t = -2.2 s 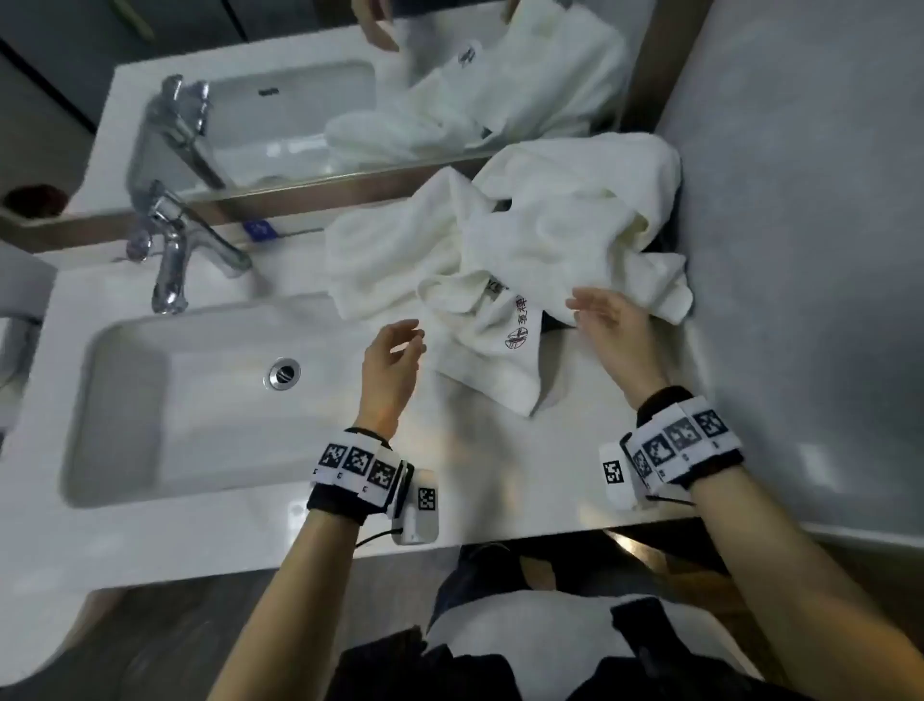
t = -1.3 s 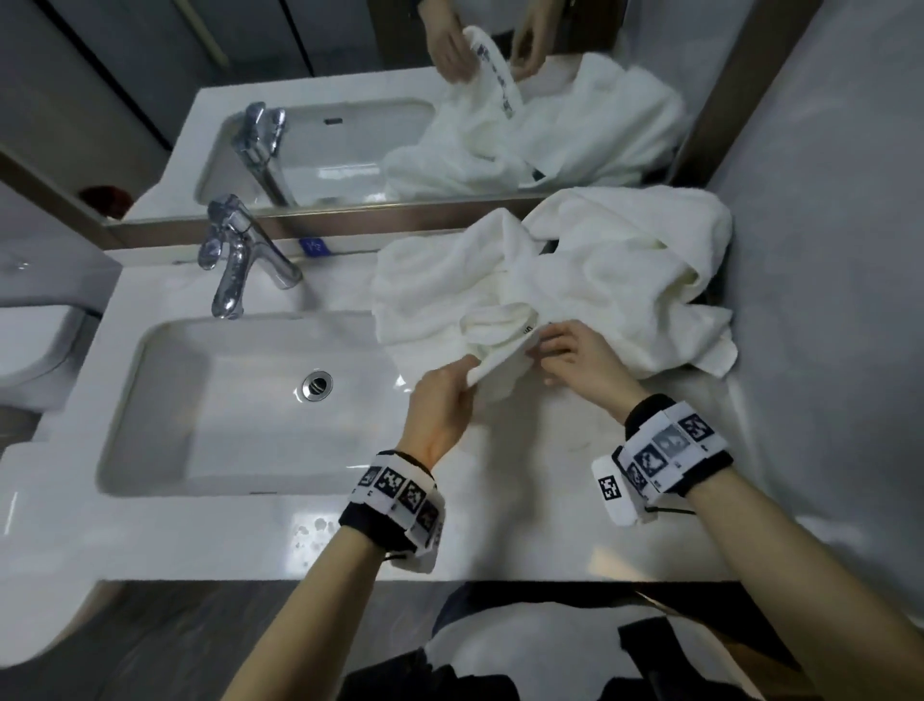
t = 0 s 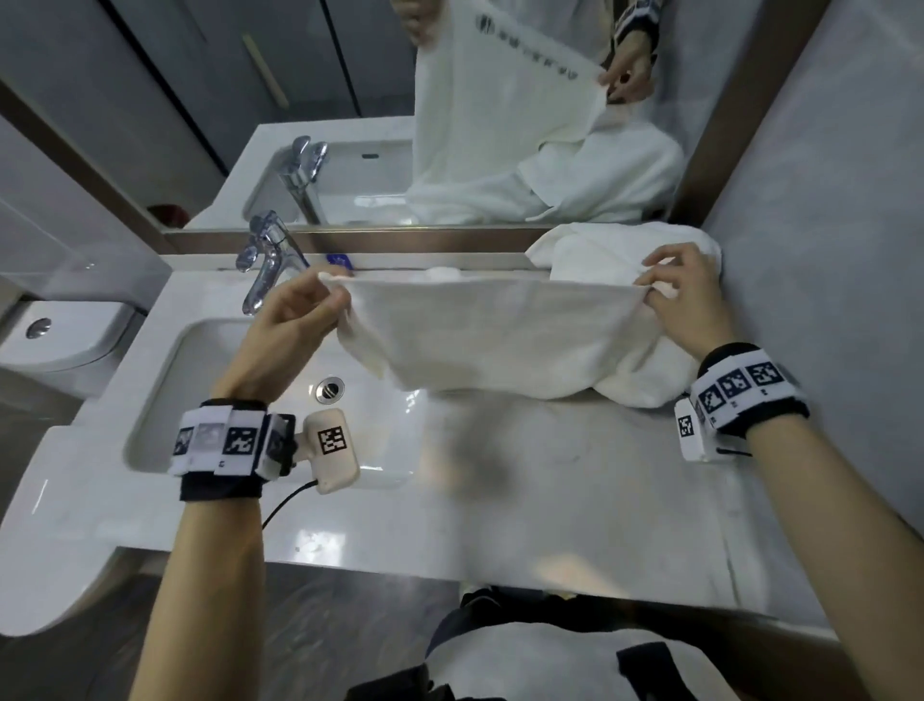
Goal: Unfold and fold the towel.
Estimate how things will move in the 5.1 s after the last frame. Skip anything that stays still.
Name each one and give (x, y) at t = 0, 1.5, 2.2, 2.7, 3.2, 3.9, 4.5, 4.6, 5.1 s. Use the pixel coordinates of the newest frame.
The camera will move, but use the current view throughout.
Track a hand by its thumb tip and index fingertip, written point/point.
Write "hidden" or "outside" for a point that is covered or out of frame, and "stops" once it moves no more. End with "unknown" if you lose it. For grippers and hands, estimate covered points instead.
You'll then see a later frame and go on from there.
white hand towel with printed logo: (491, 332) (523, 293) (508, 336) (502, 333) (539, 162) (525, 326) (514, 335) (516, 334) (520, 188)
left hand: (352, 291)/(361, 289) (471, 213)/(462, 222) (471, 283)/(464, 295) (451, 306)/(455, 323) (419, 66)/(421, 103) (476, 272)/(479, 285) (484, 368)/(492, 358) (481, 370)/(491, 357) (426, 140)/(440, 114)
right hand: (645, 292)/(635, 289) (625, 251)/(641, 248) (558, 314)/(562, 333) (574, 305)/(571, 311) (650, 17)/(638, 28) (585, 250)/(590, 262) (558, 344)/(566, 337) (570, 318)/(565, 318) (619, 100)/(602, 92)

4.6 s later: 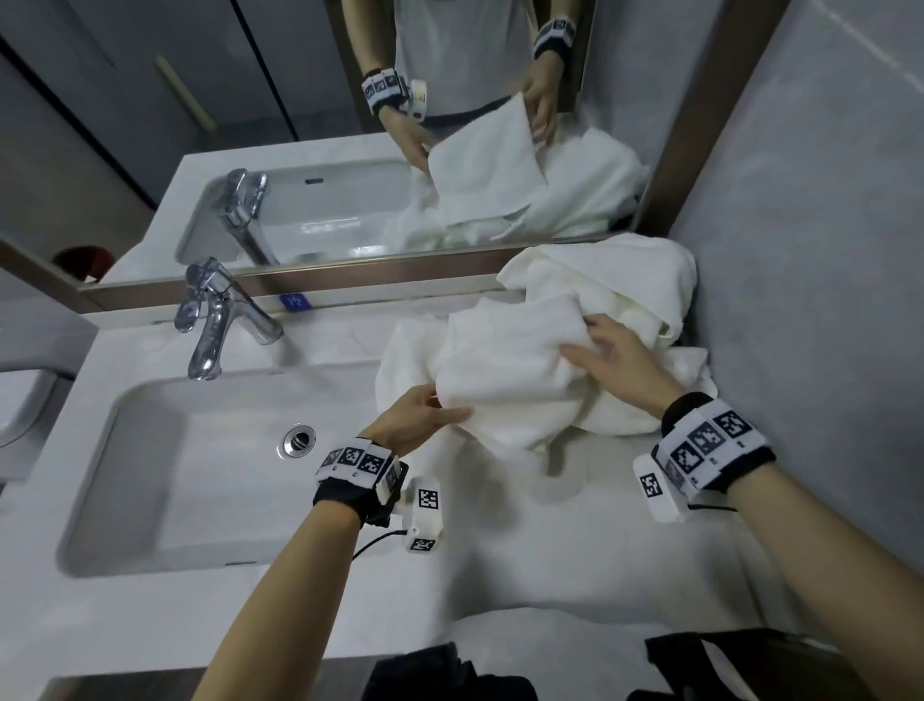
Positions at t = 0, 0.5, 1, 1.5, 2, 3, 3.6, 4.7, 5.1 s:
white hand towel with printed logo: (502, 369) (500, 223) (496, 354) (493, 365) (493, 334) (494, 196) (494, 346) (493, 363) (496, 371)
left hand: (469, 411)/(477, 394) (393, 183)/(406, 151) (434, 353)/(443, 316) (450, 358)/(428, 371) (419, 297)/(437, 301) (405, 235)/(414, 120) (430, 326)/(430, 332) (424, 344)/(440, 351) (454, 417)/(450, 432)
right hand: (560, 349)/(555, 349) (606, 126)/(585, 118) (555, 293)/(554, 279) (534, 321)/(568, 328) (559, 260)/(560, 275) (591, 158)/(583, 113) (560, 281)/(573, 275) (550, 312)/(539, 318) (543, 409)/(568, 407)

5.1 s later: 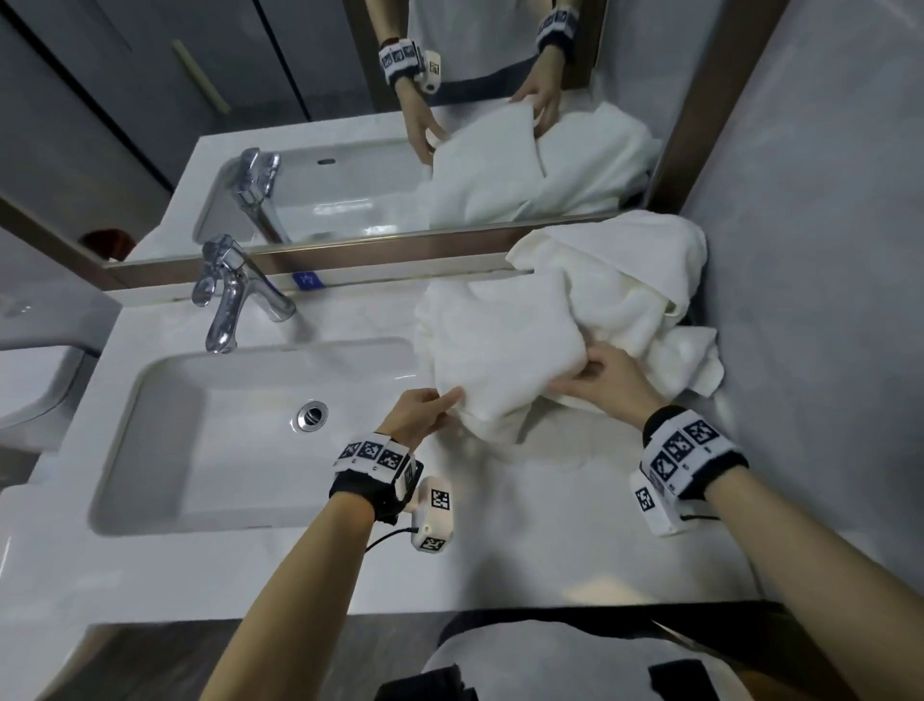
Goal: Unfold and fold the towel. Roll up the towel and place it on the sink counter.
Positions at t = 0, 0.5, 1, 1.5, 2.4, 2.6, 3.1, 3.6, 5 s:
white hand towel with printed logo: (501, 347) (481, 290) (493, 300) (495, 303) (501, 342) (496, 352) (493, 364) (494, 395) (519, 444)
left hand: (460, 392)/(456, 406) (386, 246)/(397, 229) (408, 269)/(402, 190) (414, 258)/(424, 250) (457, 311)/(459, 319) (448, 317)/(451, 330) (438, 346)/(434, 356) (433, 415)/(435, 435) (495, 583)/(494, 556)
right hand: (546, 384)/(571, 382) (570, 231)/(555, 214) (551, 221)/(547, 213) (546, 262)/(555, 210) (537, 320)/(541, 317) (542, 330)/(541, 327) (543, 368)/(537, 354) (542, 469)/(552, 445) (610, 559)/(611, 531)

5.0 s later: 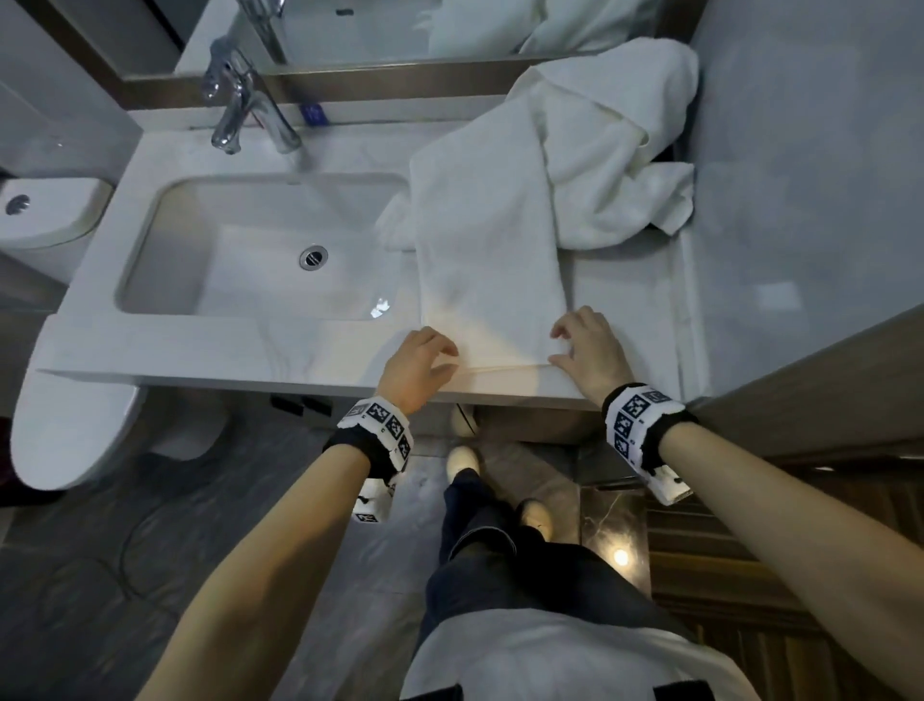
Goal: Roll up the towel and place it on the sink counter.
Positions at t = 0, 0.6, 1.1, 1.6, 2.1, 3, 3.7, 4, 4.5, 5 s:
white hand towel with printed logo: (484, 246) (485, 260) (481, 258) (480, 252) (478, 250) (468, 248) (464, 236) (463, 233) (458, 201) (475, 154)
left hand: (448, 367)/(452, 348) (439, 374)/(437, 371) (440, 364)/(444, 361) (442, 363)/(443, 350) (435, 338)/(436, 339) (423, 316)/(405, 311) (431, 306)/(423, 295) (433, 286)/(400, 282) (399, 242)/(374, 213) (405, 157)/(398, 160)
right hand: (552, 357)/(557, 335) (553, 376)/(552, 369) (561, 352)/(550, 349) (553, 355)/(550, 344) (551, 321)/(546, 323) (525, 299)/(536, 296) (522, 285)/(530, 287) (517, 272)/(551, 262) (516, 206)/(531, 217) (524, 135)/(541, 153)

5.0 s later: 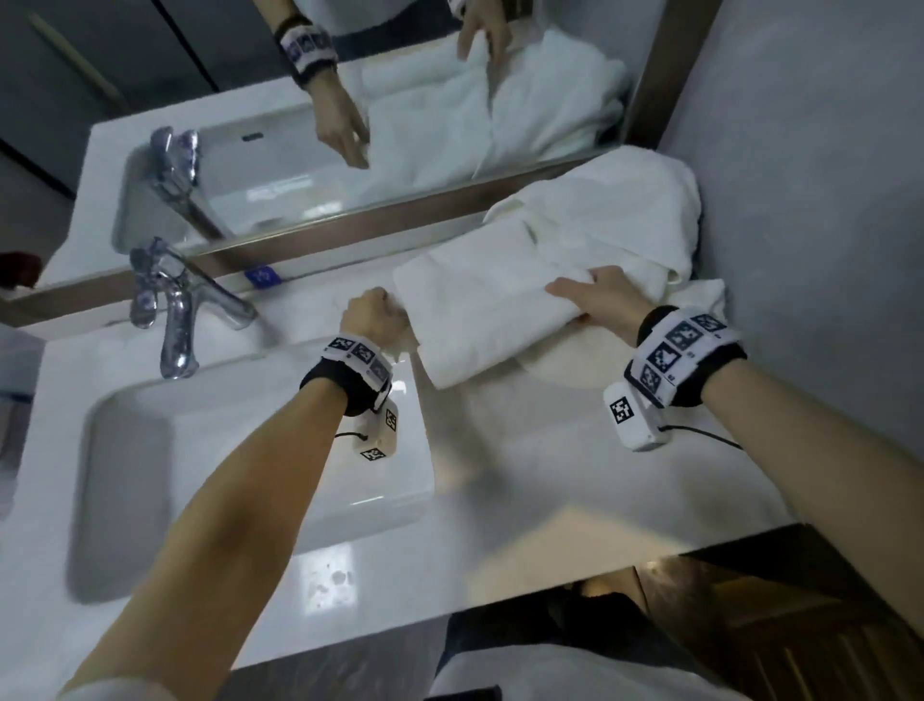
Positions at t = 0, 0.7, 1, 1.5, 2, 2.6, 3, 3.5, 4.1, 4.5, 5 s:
white hand towel with printed logo: (484, 301) (491, 370) (500, 388) (500, 410) (506, 426) (501, 423) (483, 419) (472, 410) (456, 393) (452, 379) (463, 400)
left hand: (398, 315)/(391, 319) (395, 302)/(344, 295) (448, 390)/(443, 412) (447, 454)/(436, 470) (508, 531)/(488, 533) (493, 530)/(481, 513) (481, 516)/(452, 513) (463, 489)/(414, 487) (439, 453)/(409, 444) (436, 416)/(416, 441) (391, 322)/(386, 347)
right hand: (544, 281)/(557, 284) (592, 440)/(593, 427) (594, 475)/(588, 460) (598, 505)/(569, 460) (588, 491)/(583, 470) (586, 507)/(573, 479) (555, 467)/(571, 436) (545, 493)/(539, 446) (510, 414)/(525, 385) (492, 397)/(533, 364) (516, 415)/(554, 388)

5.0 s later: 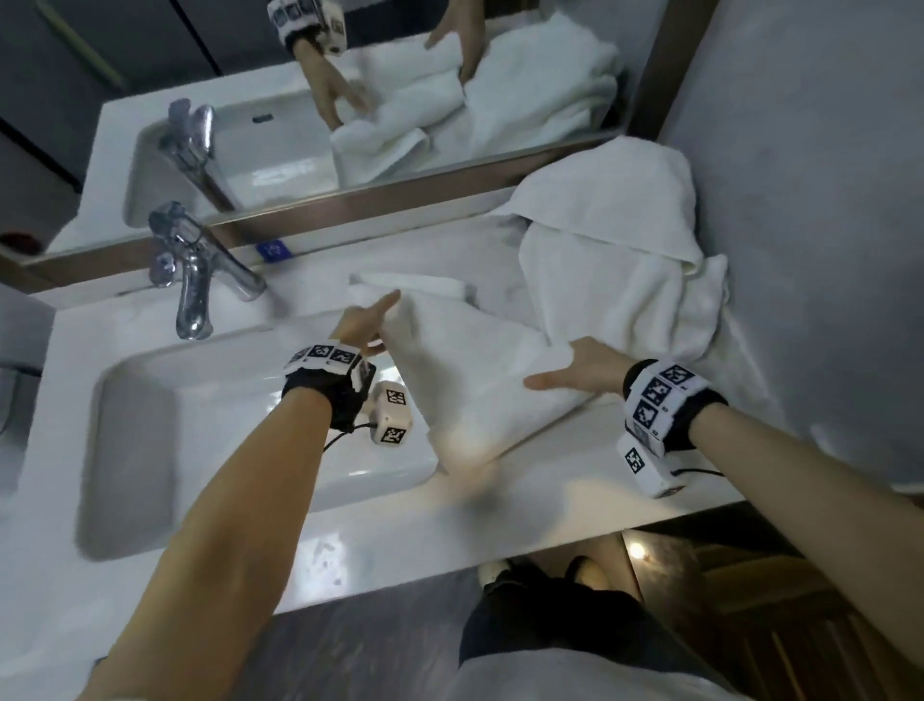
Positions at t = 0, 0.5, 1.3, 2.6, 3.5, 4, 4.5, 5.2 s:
white hand towel with printed logo: (469, 369) (471, 303) (495, 367) (494, 387) (505, 396) (500, 418) (500, 434) (503, 428)
left hand: (401, 292)/(395, 318) (391, 196)/(415, 199) (435, 363)/(419, 372) (472, 456)/(448, 464) (492, 487)/(477, 430) (495, 463)/(428, 438) (470, 448)/(420, 436) (446, 425)/(425, 449)
right hand: (522, 381)/(557, 361) (540, 376)/(556, 346) (550, 432)/(587, 420) (561, 477)/(548, 419) (560, 477)/(537, 404) (559, 490)/(544, 424) (539, 495)/(524, 432) (560, 448)/(593, 433)

